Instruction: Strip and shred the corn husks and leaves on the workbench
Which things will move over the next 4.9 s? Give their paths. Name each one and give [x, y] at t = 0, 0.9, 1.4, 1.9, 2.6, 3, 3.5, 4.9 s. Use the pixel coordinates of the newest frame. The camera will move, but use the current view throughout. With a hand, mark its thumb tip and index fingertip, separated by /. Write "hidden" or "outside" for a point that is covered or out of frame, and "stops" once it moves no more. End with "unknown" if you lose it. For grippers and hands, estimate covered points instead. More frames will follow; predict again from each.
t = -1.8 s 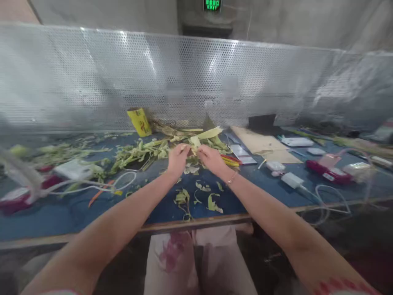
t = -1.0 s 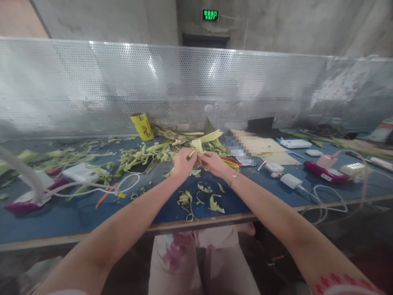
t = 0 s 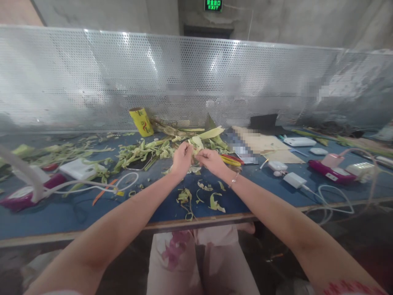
small shredded corn husk strip: [196, 153] [195, 154] [195, 154] [195, 155] [197, 156] [195, 165] [198, 156] [194, 152]
left hand: [191, 146]/[192, 151] [192, 146]/[191, 152] [191, 148]/[190, 154] [193, 146]/[190, 153] [198, 148]/[194, 155] [200, 155]/[196, 160] [204, 158]/[198, 153] [198, 156]/[192, 151]
right hand: [196, 157]/[199, 163] [196, 159]/[199, 163] [196, 162]/[197, 165] [197, 160]/[198, 166] [196, 163]/[199, 164] [196, 165]/[199, 168] [201, 158]/[202, 163] [200, 159]/[199, 144]

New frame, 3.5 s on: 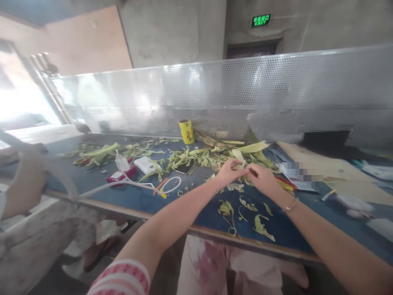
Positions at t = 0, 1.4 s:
right hand: [246, 171]/[246, 176] [244, 171]/[244, 156]

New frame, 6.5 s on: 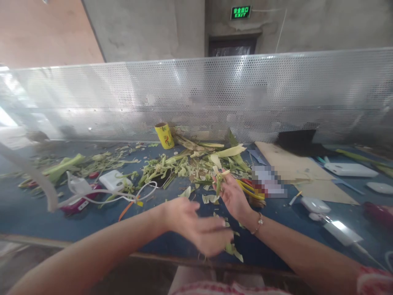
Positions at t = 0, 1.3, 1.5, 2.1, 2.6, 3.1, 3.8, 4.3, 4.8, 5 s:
small shredded corn husk strip: [219, 182] [212, 187] [211, 186] [210, 180] [208, 182] [208, 181] [208, 184] stops
left hand: [208, 209]/[220, 202] [206, 180]/[204, 184] [204, 178]/[202, 182] [212, 184]/[209, 188] [211, 187]/[206, 189] [209, 185]/[203, 188] [208, 190]/[201, 195] stops
right hand: [223, 183]/[222, 171] [214, 179]/[217, 184] [213, 179]/[217, 183] [214, 183]/[216, 187] [214, 186]/[214, 188] [214, 184]/[217, 183] [214, 185]/[216, 187] [216, 183]/[217, 186] [215, 183]/[217, 184] [215, 185]/[214, 184]

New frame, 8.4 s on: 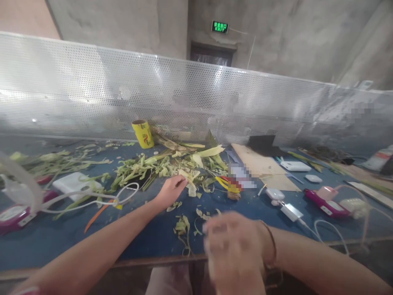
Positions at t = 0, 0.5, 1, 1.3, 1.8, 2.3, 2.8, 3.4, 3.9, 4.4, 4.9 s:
small shredded corn husk strip: [190, 179] [188, 178] [186, 180] [189, 176] [190, 177] [190, 177] [192, 181] [189, 188] [192, 185] stops
left hand: [186, 181]/[182, 189] [183, 177]/[184, 180] [185, 176]/[182, 182] [188, 180]/[184, 175] [189, 186]/[185, 170] [190, 181]/[184, 172] [188, 185]/[189, 178] [186, 181]/[186, 186] [188, 181]/[190, 184] [189, 181]/[183, 192] [189, 181]/[187, 190]
right hand: [204, 257]/[187, 264] [205, 185]/[206, 187] [208, 178]/[208, 178] [209, 172]/[210, 167] [203, 179]/[199, 176] [200, 181]/[199, 180] [203, 182]/[202, 181] [193, 192]/[193, 184] [195, 190]/[196, 191] [194, 190]/[195, 194] [198, 190]/[198, 192]

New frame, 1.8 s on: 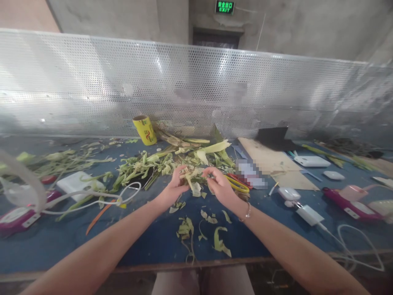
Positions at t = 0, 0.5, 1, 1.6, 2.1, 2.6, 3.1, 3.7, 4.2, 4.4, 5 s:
small shredded corn husk strip: [193, 176] [192, 176] [195, 181] [192, 188] [195, 185] [194, 185] [194, 186] [195, 185] [196, 184] [196, 185] [197, 181]
left hand: [192, 186]/[188, 168] [193, 181]/[187, 171] [192, 185]/[192, 177] [189, 181]/[189, 186] [191, 181]/[194, 184] [192, 181]/[186, 192] [192, 181]/[190, 190] [191, 181]/[188, 192] [199, 184]/[195, 189] [196, 180]/[190, 190] [195, 182]/[192, 191]
right hand: [207, 178]/[203, 175] [204, 181]/[203, 179] [208, 182]/[206, 180] [197, 192]/[197, 184] [199, 191]/[200, 191] [198, 191]/[199, 195] [202, 190]/[201, 193] [199, 190]/[201, 188] [199, 183]/[201, 187] [197, 185]/[198, 189] [200, 180]/[198, 184]

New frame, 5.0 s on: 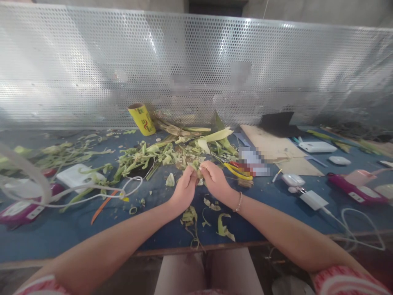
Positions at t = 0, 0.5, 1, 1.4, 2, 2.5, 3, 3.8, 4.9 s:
small shredded corn husk strip: [198, 170] [199, 169] [202, 173] [200, 173] [201, 179] [199, 183] [204, 191] stops
wide curled pale corn husk: [203, 145] [203, 145] [203, 145] [203, 145] [203, 145] [203, 145] [203, 145] [202, 140] [189, 167]
left hand: [196, 171]/[194, 180] [197, 171]/[194, 180] [199, 174]/[198, 180] [197, 168]/[194, 177] [184, 163]/[186, 166] [166, 163]/[166, 153] [165, 163]/[162, 157] [174, 163]/[174, 157] [192, 170]/[194, 168]
right hand: [202, 169]/[199, 173] [204, 166]/[201, 170] [203, 164]/[203, 169] [204, 166]/[202, 169] [206, 165]/[209, 173] [202, 175]/[202, 179] [203, 174]/[201, 181] [200, 148]/[200, 151] [208, 170]/[197, 163]

